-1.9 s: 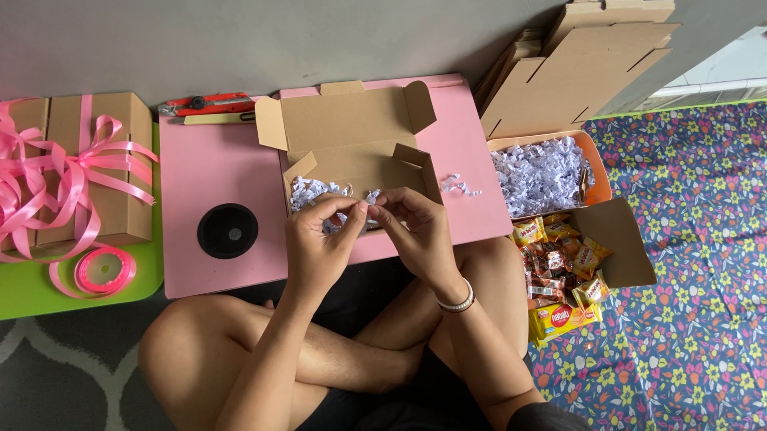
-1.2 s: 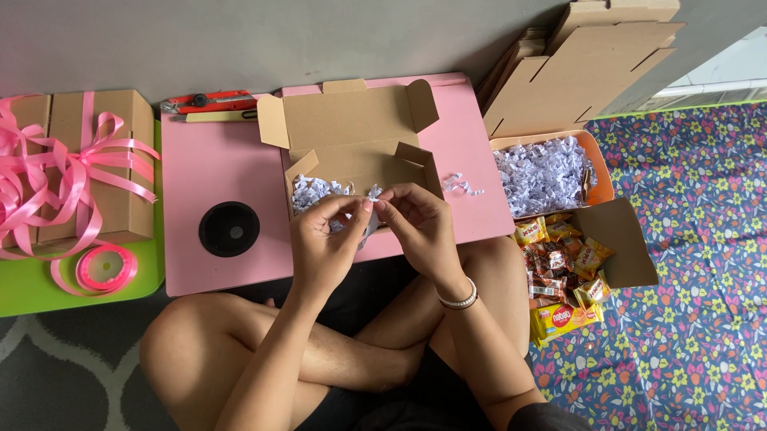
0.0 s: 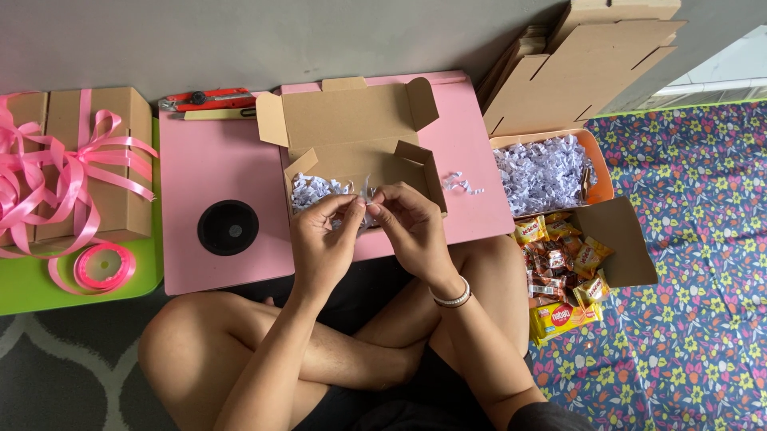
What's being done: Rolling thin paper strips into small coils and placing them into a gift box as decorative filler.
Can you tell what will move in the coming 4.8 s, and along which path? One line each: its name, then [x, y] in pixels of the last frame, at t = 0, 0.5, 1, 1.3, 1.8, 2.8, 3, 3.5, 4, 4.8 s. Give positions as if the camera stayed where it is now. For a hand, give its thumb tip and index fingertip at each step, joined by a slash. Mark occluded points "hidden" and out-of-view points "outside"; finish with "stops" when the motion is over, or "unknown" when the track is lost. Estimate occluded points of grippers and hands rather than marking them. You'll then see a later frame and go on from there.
thin white paper strip: [367, 201] [370, 196] [370, 199] [369, 208] [372, 206] [374, 202] [374, 202] [376, 198] [369, 204] [391, 204]
left hand: [363, 199]/[370, 202] [368, 203]/[369, 203] [368, 199]/[372, 200] [372, 204]/[374, 203] [369, 201]/[369, 196] [360, 195]/[367, 198] [378, 207]/[378, 209] [371, 203]/[372, 204] [366, 203]/[372, 206] [362, 201]/[348, 176]
right hand: [369, 207]/[368, 205] [373, 207]/[375, 197] [378, 205]/[379, 197] [374, 205]/[375, 199] [373, 205]/[374, 199] [381, 203]/[384, 201] [378, 203]/[380, 199] [381, 206]/[380, 197] [378, 207]/[374, 201] [407, 189]/[393, 180]

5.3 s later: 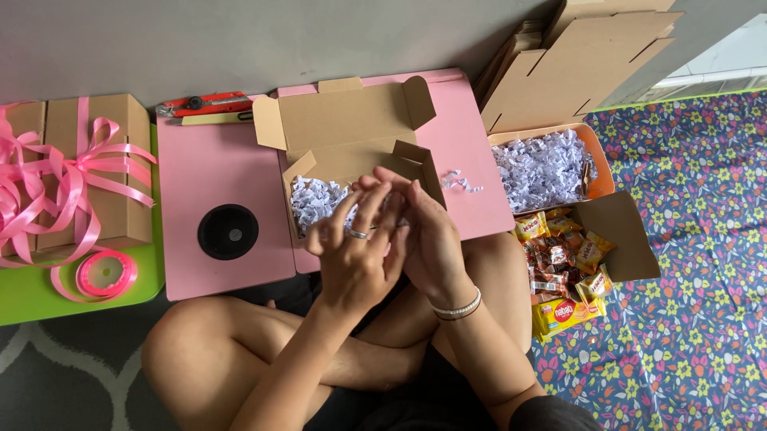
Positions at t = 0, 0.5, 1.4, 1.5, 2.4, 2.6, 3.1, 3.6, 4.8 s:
left hand: [406, 220]/[402, 192] [421, 225]/[404, 172] [393, 209]/[397, 192] [393, 204]/[402, 194] [382, 206]/[383, 195] [341, 194]/[344, 188] [331, 194]/[335, 184] [349, 227]/[354, 167] [372, 198]/[364, 190]
right hand: [418, 183]/[380, 166] [408, 274]/[354, 193] [441, 179]/[367, 133] [453, 176]/[370, 129] [426, 203]/[360, 156] [455, 149]/[444, 138] [470, 170]/[460, 163] [397, 283]/[345, 175] [543, 164]/[543, 165]

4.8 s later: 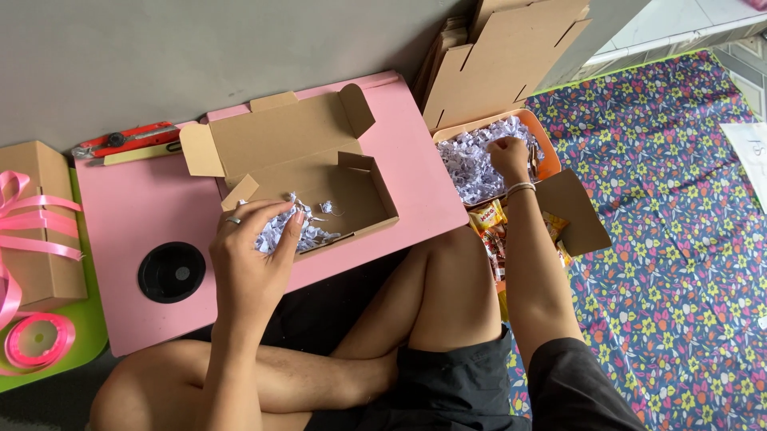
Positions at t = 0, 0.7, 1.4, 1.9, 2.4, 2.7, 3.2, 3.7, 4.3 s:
long crinkled white paper strip: hidden hidden hidden hidden hidden [481, 143] [319, 206] [297, 188] [318, 187]
left hand: [302, 216]/[293, 208] [258, 213]/[309, 153] [345, 235]/[360, 211] [303, 226]/[299, 221] [302, 212]/[302, 210] [306, 213]/[307, 208] [315, 214]/[313, 197] [261, 207]/[262, 201] [282, 226]/[280, 211]
right hand: [489, 147]/[489, 147] [323, 200]/[312, 194] [384, 208]/[328, 138] [490, 134]/[483, 129] [456, 161]/[457, 159] [489, 135]/[487, 134] [334, 205]/[322, 206] [318, 195]/[316, 179] [350, 159]/[351, 143]

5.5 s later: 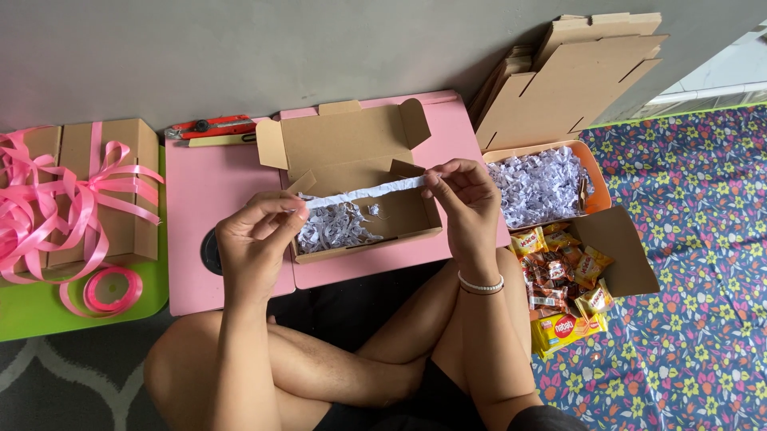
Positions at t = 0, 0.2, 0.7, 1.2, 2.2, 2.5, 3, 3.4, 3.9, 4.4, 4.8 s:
long crinkled white paper strip: [366, 193] [375, 191] [390, 275] [359, 258] [357, 249] [357, 244] [355, 246] [354, 245] [356, 241] [356, 231] [356, 239]
left hand: [311, 212]/[307, 206] [300, 217]/[296, 210] [383, 266]/[392, 271] [364, 240]/[369, 228] [347, 222]/[357, 225] [354, 219]/[360, 222] [349, 220]/[358, 225] [353, 220]/[360, 224] [353, 218]/[358, 222] [357, 220]/[358, 226] [348, 226]/[357, 231]
right hand: [430, 177]/[440, 168] [451, 173]/[456, 160] [382, 232]/[388, 219] [370, 236]/[374, 228] [356, 228]/[356, 227] [362, 228]/[362, 217] [356, 226]/[356, 221] [360, 225]/[362, 223] [363, 224]/[363, 219] [365, 221]/[364, 218] [359, 228]/[362, 227]

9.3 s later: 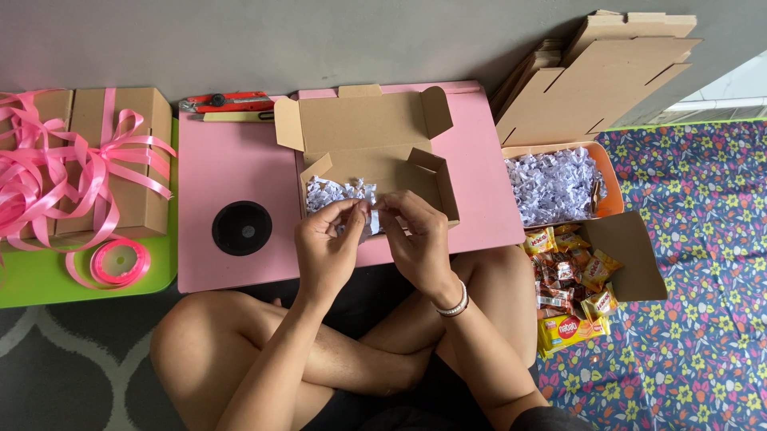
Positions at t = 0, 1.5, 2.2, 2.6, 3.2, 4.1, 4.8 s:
long crinkled white paper strip: [373, 223] [371, 207] [379, 217] [376, 215] [371, 226] [377, 222] [383, 223]
left hand: [364, 207]/[373, 205] [368, 203]/[373, 201] [377, 213]/[378, 208] [371, 206]/[374, 206] [369, 212]/[374, 210] [376, 219]/[372, 208] [380, 219]/[379, 214]

